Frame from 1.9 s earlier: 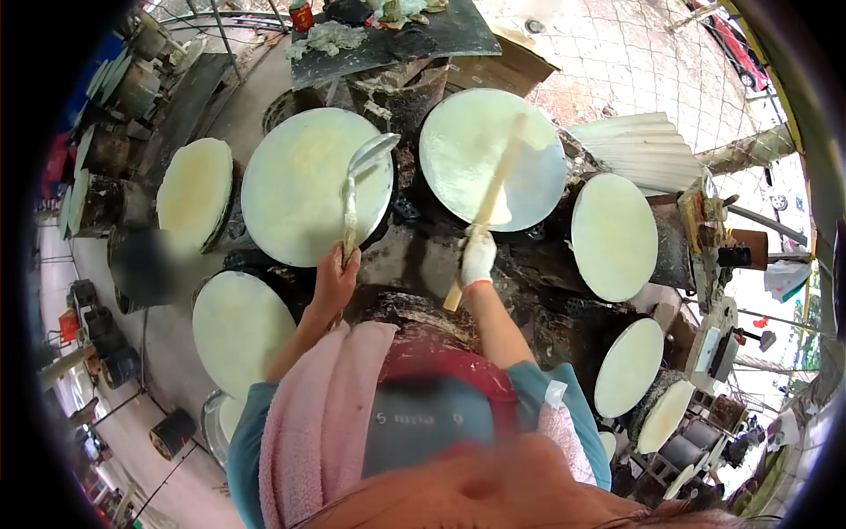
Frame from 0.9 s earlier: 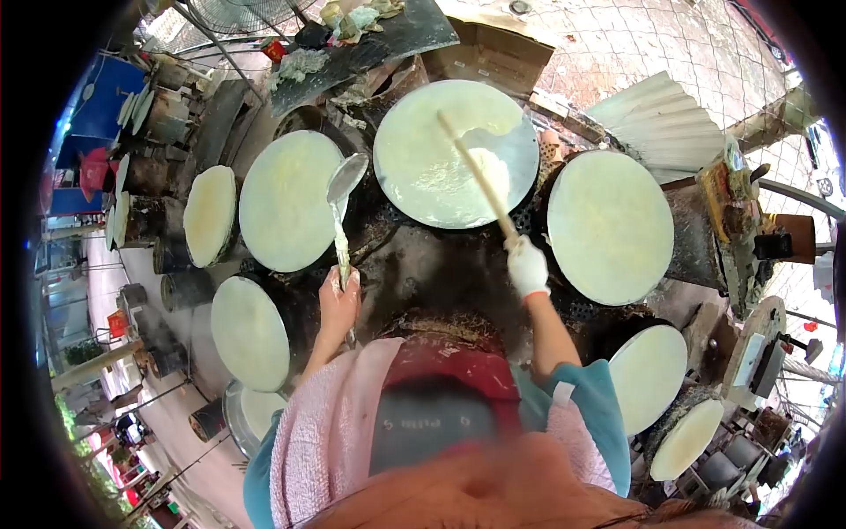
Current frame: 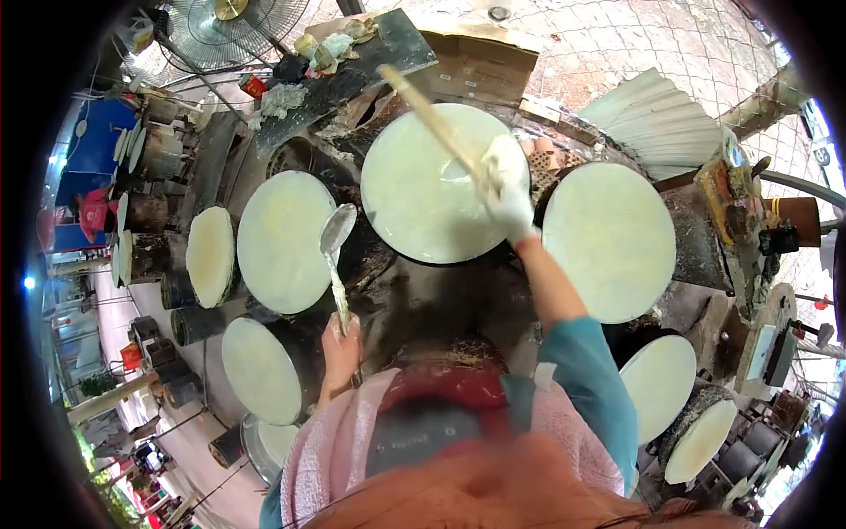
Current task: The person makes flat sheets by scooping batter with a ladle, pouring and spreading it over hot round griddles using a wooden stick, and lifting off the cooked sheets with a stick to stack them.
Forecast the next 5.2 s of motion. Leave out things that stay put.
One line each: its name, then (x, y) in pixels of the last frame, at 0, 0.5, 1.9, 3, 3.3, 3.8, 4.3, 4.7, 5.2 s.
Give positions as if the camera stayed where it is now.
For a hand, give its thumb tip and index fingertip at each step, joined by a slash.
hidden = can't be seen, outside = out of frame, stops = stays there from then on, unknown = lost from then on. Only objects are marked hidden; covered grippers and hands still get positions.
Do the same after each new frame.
metal ladle: (334, 275) (371, 258) (373, 206) (639, 425) (642, 407) (583, 453) (479, 507) (336, 519) (288, 460)
flat wooden stick: (447, 139) (514, 224) (422, 271) (645, 510) (675, 510) (713, 507) (651, 496) (561, 465) (368, 457)
round pale flat sheet: (566, 515) (566, 515) (566, 515) outside outside (717, 450) (701, 438) stops
left hand: (355, 317)/(356, 320) (387, 295)/(388, 299) (355, 225)/(364, 239) (623, 422)/(621, 436) (629, 407)/(627, 418) (564, 462)/(572, 466) (461, 516)/(466, 526) (337, 522)/(346, 523) (298, 472)/(299, 472)
right hand: (491, 184)/(499, 170) (524, 263)/(516, 259) (439, 315)/(447, 300) outside outside (702, 492)/(701, 492) (680, 492)/(679, 491) (539, 487)/(557, 481) (400, 496)/(400, 485)

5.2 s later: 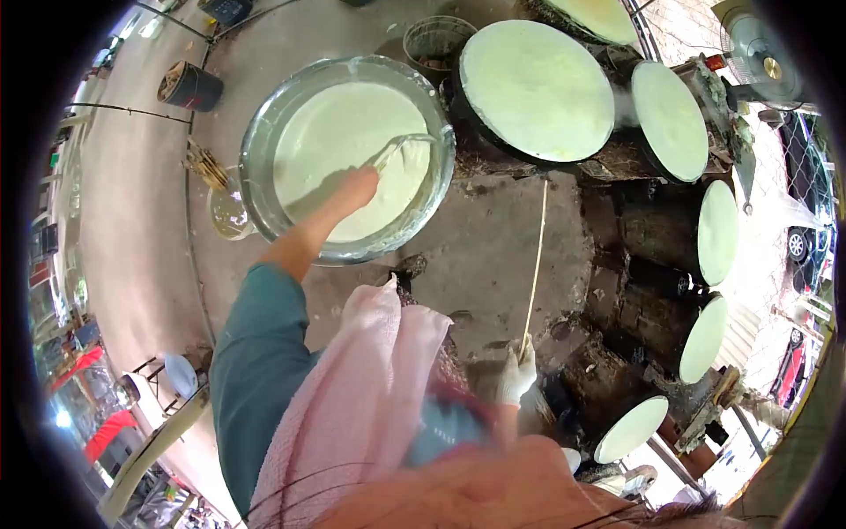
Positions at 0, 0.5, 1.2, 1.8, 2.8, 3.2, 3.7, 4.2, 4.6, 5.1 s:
metal ladle: (386, 156) (372, 230) (250, 294) (561, 406) (534, 505) (585, 497) (600, 475) (593, 468) (592, 466) (587, 456)
flat wooden stick: (534, 278) (433, 294) (501, 383) (536, 432) (497, 503) (514, 499) (531, 499) (518, 505) (523, 504) (534, 494)
left hand: (375, 182)/(366, 183) (368, 239)/(369, 255) (247, 309)/(279, 322) (546, 405)/(528, 413) (526, 506)/(529, 501) (574, 495)/(573, 492) (588, 471)/(588, 469) (578, 467)/(576, 466) (574, 466)/(572, 466) (570, 458)/(567, 455)
right hand: (509, 349)/(526, 338) (447, 354)/(459, 337) (458, 428)/(473, 413) (482, 449)/(491, 443) (481, 495)/(480, 498) (499, 492)/(497, 488) (511, 500)/(511, 495) (498, 508)/(500, 504) (504, 511)/(506, 504) (506, 508)/(508, 502)

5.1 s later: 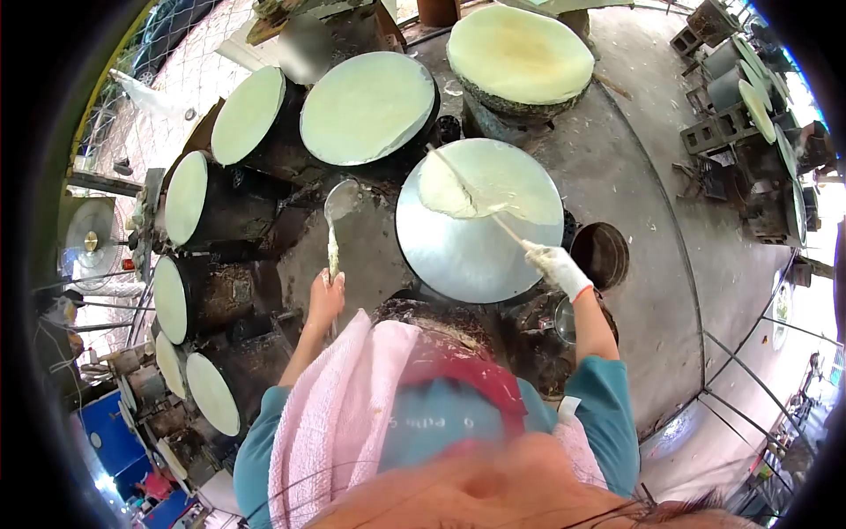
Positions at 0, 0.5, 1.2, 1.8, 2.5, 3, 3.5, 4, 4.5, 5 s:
metal ladle: (332, 245) (360, 221) (399, 289) (273, 262) (317, 296) (337, 303) (335, 306) (445, 241) (455, 250) (403, 267)
flat wooden stick: (492, 216) (479, 239) (505, 289) (446, 267) (461, 277) (506, 258) (515, 237) (525, 289) (491, 275) (516, 287)
left hand: (340, 275)/(339, 284) (360, 252)/(352, 253) (372, 313)/(369, 309) (279, 293)/(281, 296) (326, 327)/(326, 333) (345, 334)/(345, 338) (347, 340)/(345, 342) (443, 265)/(437, 271) (463, 259)/(461, 267) (388, 275)/(395, 288)
right hand: (533, 257)/(529, 247) (534, 273)/(528, 263) (507, 332)/(506, 318) (427, 294)/(429, 298) (476, 329)/(485, 332) (518, 317)/(532, 303) (515, 304)/(531, 285) (519, 338)/(519, 326) (473, 330)/(474, 319) (496, 334)/(502, 321)

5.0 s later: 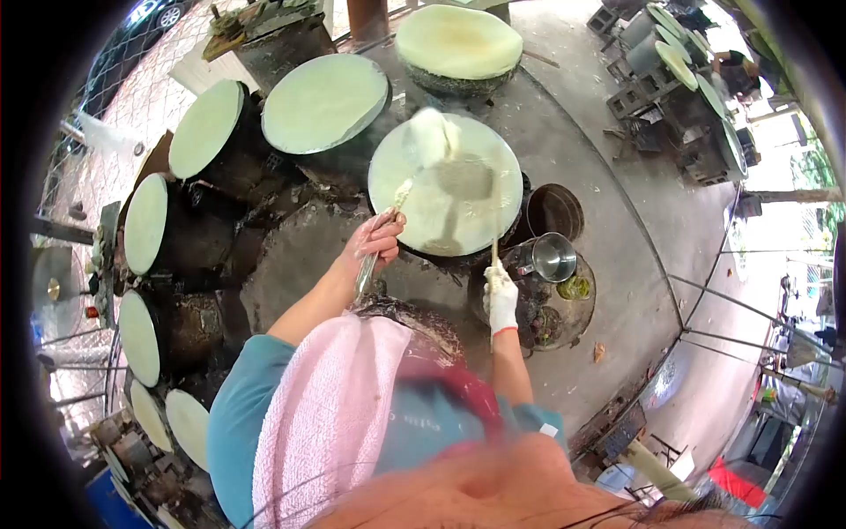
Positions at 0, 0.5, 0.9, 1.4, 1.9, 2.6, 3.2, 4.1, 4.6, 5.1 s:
metal ladle: (400, 196) (253, 204) (169, 191) (153, 176) (148, 143) (175, 93) (239, 46) (328, 81) (255, 59) (234, 98)
flat wooden stick: (496, 225) (404, 193) (319, 185) (257, 136) (239, 89) (382, 35) (531, 27) (386, 68) (341, 94) (322, 98)
round pale flat sheet: (325, 103) (325, 103) (325, 103) (323, 99) (334, 102) (381, 19) (460, 44) stops
left hand: (386, 208)/(396, 216) (247, 209)/(259, 213) (167, 199)/(173, 201) (151, 186)/(156, 186) (144, 151)/(150, 152) (170, 102)/(174, 105) (228, 56)/(234, 61) (322, 91)/(318, 94) (254, 74)/(256, 74) (227, 117)/(228, 120)
right hand: (488, 273)/(489, 263) (431, 252)/(438, 231) (338, 233)/(349, 213) (265, 160)/(268, 167) (248, 124)/(263, 92) outside (492, 48)/(500, 47) (373, 107)/(391, 96) (326, 126)/(337, 121) (313, 121)/(320, 118)

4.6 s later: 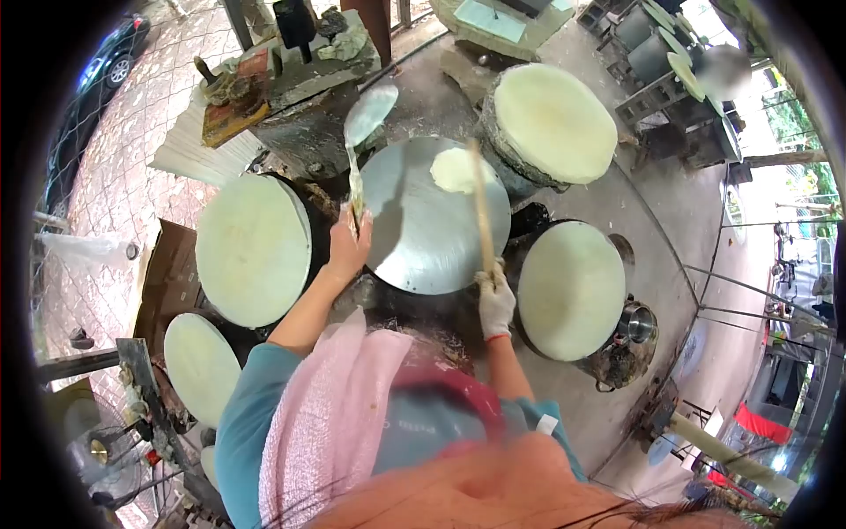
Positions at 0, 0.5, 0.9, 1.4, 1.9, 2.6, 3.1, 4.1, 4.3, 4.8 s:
metal ladle: (356, 183) (324, 238) (320, 264) (328, 278) (322, 296) (355, 272) (344, 307) (331, 340) (338, 343) (347, 334)
flat wooden stick: (482, 225) (456, 228) (456, 215) (431, 213) (456, 202) (433, 233) (406, 261) (419, 269) (468, 237) (479, 186)
left hand: (370, 215)/(364, 208) (330, 272)/(328, 272) (332, 297)/(330, 300) (345, 309)/(342, 312) (341, 319)/(336, 324) (353, 304)/(344, 304) (345, 342)/(340, 337) (350, 368)/(351, 375) (360, 371)/(361, 377) (368, 366)/(369, 370)
right hand: (481, 275)/(487, 262) (461, 266)/(461, 256) (474, 259)/(470, 248) (484, 249)/(478, 235) (498, 225)/(488, 216) (493, 252)/(482, 246) (408, 297)/(406, 303) (456, 308)/(459, 307) (490, 288)/(494, 288) (502, 236)/(515, 218)

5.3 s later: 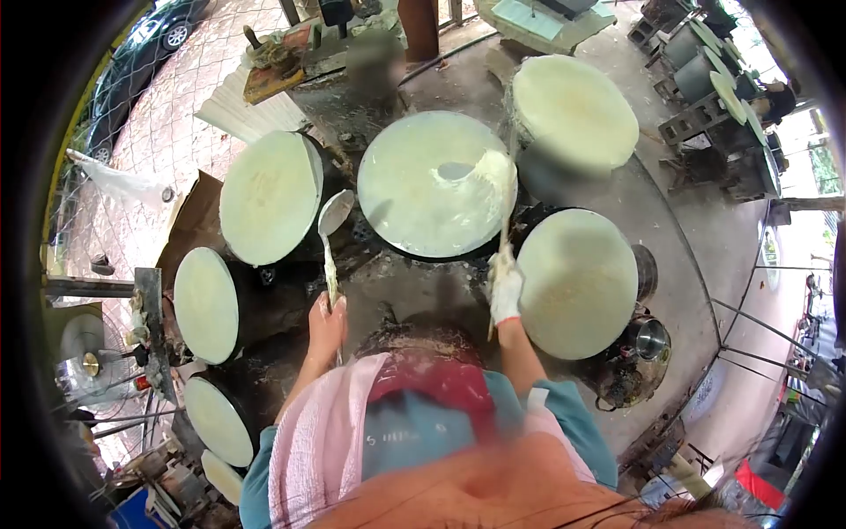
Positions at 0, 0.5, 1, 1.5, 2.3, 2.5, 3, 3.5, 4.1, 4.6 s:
metal ladle: (329, 264) (352, 244) (423, 191) (388, 227) (187, 279) (176, 295) (185, 293) (227, 303) (266, 409) outside
flat wooden stick: (506, 218) (473, 217) (464, 235) (422, 227) (277, 151) (254, 141) (283, 73) (460, 0) (502, 111) (296, 400)
round pale flat sheet: (268, 197) (268, 197) (268, 197) (268, 197) (268, 197) (260, 203) (256, 164) (544, 54) (565, 104) hidden
left hand: (343, 298)/(342, 305) (365, 270)/(361, 279) (429, 200)/(426, 202) (394, 225)/(392, 229) (190, 289)/(198, 291) (178, 304)/(186, 306) (184, 305)/(191, 303) (224, 317)/(235, 310) (274, 428)/(279, 422) outside
right hand: (494, 253)/(494, 245) (491, 271)/(487, 264) (461, 290)/(463, 279) (443, 277)/(437, 275) (301, 193)/(316, 157) (273, 176)/(287, 139) (286, 117)/(291, 107) (545, 24)/(534, 9) (533, 135)/(539, 123) (360, 397)/(338, 384)

